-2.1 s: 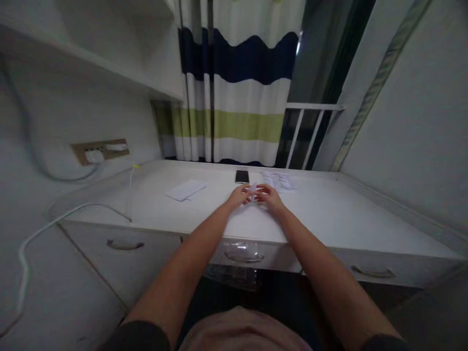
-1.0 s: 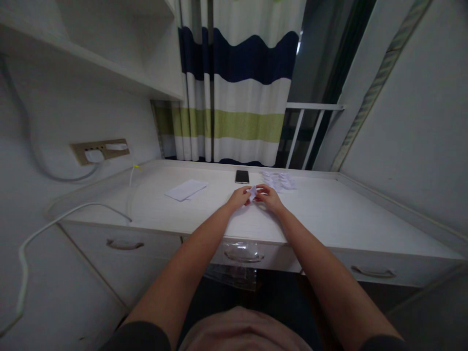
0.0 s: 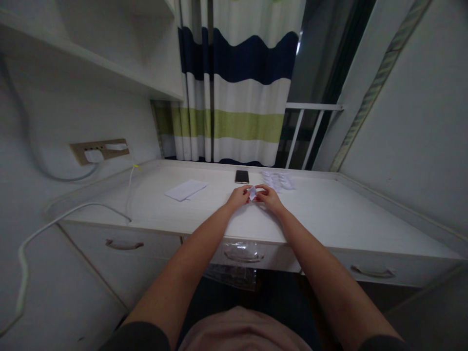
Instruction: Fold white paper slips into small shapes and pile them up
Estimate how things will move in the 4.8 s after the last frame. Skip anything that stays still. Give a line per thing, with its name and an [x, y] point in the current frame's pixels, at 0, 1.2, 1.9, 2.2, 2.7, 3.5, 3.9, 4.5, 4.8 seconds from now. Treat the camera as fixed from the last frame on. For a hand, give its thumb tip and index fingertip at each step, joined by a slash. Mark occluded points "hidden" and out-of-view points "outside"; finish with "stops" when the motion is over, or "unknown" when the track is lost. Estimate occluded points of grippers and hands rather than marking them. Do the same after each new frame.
left hand: [251, 192]/[255, 188] [256, 196]/[252, 182] [258, 199]/[252, 198] [257, 200]/[254, 199] [257, 201]/[255, 200] [259, 202]/[254, 200] [258, 200]/[254, 199] [257, 196]/[254, 194] [255, 193]/[253, 189]

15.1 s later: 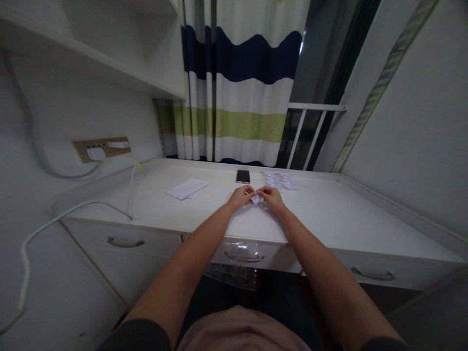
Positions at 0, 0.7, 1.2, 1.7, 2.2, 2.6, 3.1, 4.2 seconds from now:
small folded white paper boat: [255, 198] [256, 197] [255, 194] [254, 189] stops
left hand: [258, 193]/[255, 194] [256, 195]/[255, 192] [251, 187]/[250, 186] [248, 181]/[246, 183] [246, 180]/[244, 182] [255, 189]/[246, 183] [254, 188]/[246, 183] [256, 191]/[252, 186]
right hand: [256, 191]/[256, 194] [255, 191]/[256, 193] [259, 188]/[261, 190] [263, 184]/[265, 187] [264, 182]/[266, 186] [262, 183]/[265, 187] [259, 187]/[262, 186] [255, 192]/[257, 192]

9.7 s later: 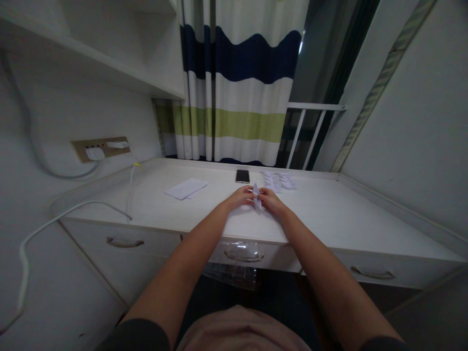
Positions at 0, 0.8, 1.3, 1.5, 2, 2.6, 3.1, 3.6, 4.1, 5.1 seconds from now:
small folded white paper boat: [257, 196] [256, 196] [255, 196] [255, 196] [255, 196] [257, 194] [250, 186] [254, 186] [276, 182] [289, 189]
left hand: [258, 197]/[257, 191] [256, 197]/[257, 191] [255, 197]/[257, 191] [255, 197]/[256, 191] [255, 198]/[255, 191] [255, 192]/[256, 187] [248, 185]/[245, 185] [248, 184]/[246, 186] [268, 178]/[268, 178] [279, 188]/[285, 186]
right hand: [254, 196]/[255, 193] [255, 196]/[256, 193] [254, 195]/[256, 193] [255, 195]/[257, 193] [256, 197]/[256, 193] [257, 194]/[257, 192] [258, 185]/[261, 185] [262, 184]/[263, 186] [284, 178]/[285, 178] [296, 188]/[295, 188]

